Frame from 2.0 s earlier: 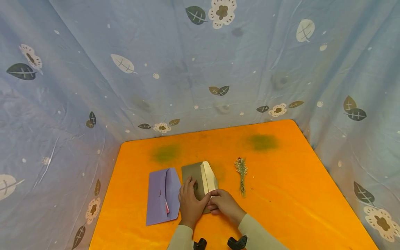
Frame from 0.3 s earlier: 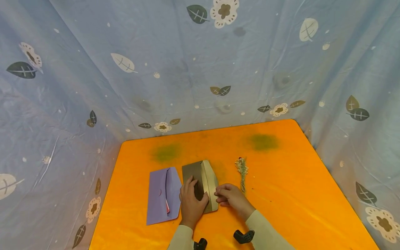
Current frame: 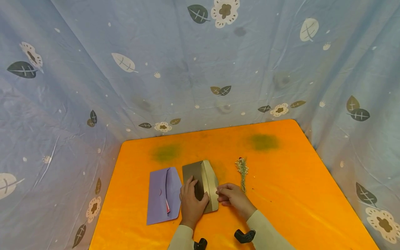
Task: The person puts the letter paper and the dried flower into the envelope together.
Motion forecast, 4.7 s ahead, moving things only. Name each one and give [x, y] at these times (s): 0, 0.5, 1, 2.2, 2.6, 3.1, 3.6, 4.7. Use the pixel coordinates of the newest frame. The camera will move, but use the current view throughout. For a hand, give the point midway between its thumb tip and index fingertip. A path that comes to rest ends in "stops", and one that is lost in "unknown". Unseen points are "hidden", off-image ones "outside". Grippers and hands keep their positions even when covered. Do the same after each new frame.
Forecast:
dried flower sprig: [242, 172] [242, 172] [242, 171] [238, 175] [235, 174] [233, 174] [236, 175] [239, 176]
right hand: [220, 190] [228, 184] [244, 175] [241, 174] [239, 174] [237, 174] [240, 173] [246, 176]

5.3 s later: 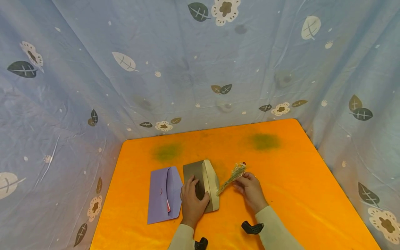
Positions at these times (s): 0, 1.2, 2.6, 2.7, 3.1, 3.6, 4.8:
dried flower sprig: [234, 176] [220, 182] [214, 183] [214, 183] [210, 182] [207, 180] hidden
right hand: [241, 178] [225, 187] [220, 185] [219, 185] [214, 184] [212, 180] [203, 180]

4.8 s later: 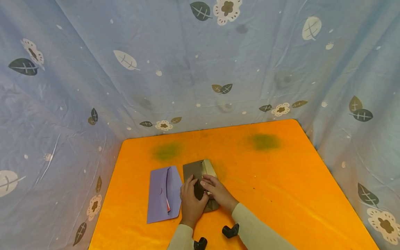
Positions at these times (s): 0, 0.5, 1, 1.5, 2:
right hand: [203, 180] [203, 180] [219, 178] [263, 176] [264, 178]

